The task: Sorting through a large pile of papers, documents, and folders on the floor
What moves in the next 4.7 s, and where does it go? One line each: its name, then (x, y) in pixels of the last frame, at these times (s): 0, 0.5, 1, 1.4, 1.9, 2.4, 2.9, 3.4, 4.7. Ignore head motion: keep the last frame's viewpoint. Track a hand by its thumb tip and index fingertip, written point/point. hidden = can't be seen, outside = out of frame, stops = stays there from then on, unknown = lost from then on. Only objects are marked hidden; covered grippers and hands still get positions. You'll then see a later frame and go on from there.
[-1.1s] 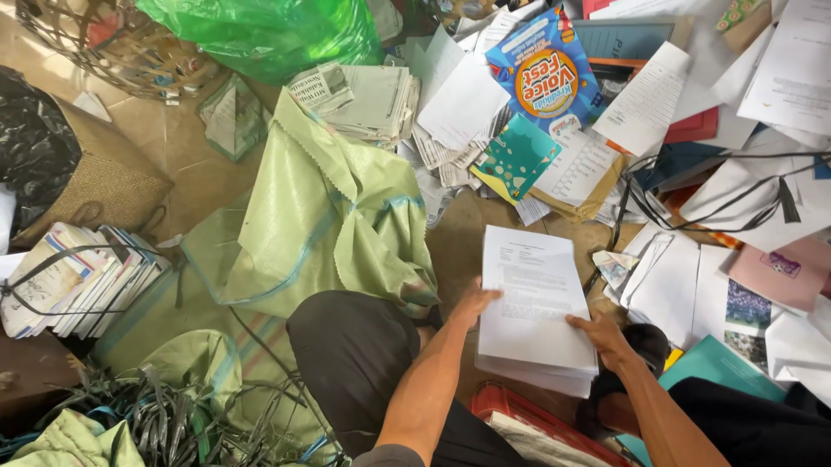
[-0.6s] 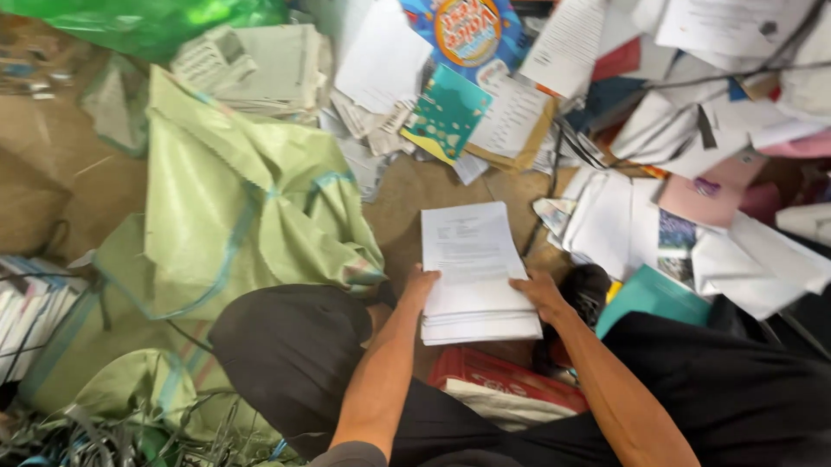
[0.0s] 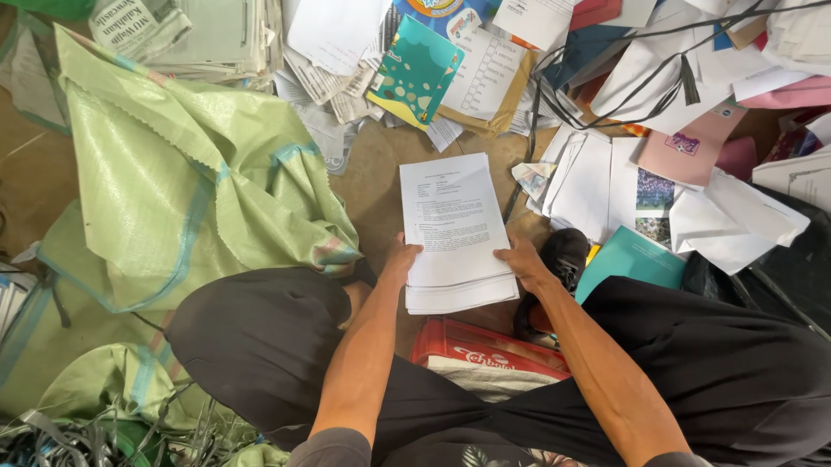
stack of white printed documents: (454, 231) (454, 217) (459, 206) (477, 185) (463, 197) (440, 213) (450, 193) stops
paper bundle tied with black strap: (802, 31) (802, 31) (802, 31) (802, 31) (802, 31) (802, 31) (802, 31) outside outside
left hand: (426, 245)/(404, 231) (420, 244)/(406, 231) (435, 222)/(425, 210) (447, 208)/(440, 195) (417, 207)/(416, 200) (405, 203)/(393, 197) (403, 224)/(391, 217) (410, 235)/(399, 226) (435, 222)/(431, 213)
right hand: (491, 250)/(499, 238) (487, 245)/(496, 234) (503, 258)/(502, 237) (510, 212)/(514, 198) (502, 208)/(504, 202) (735, 140)/(748, 118) outside outside (756, 96)/(773, 103)

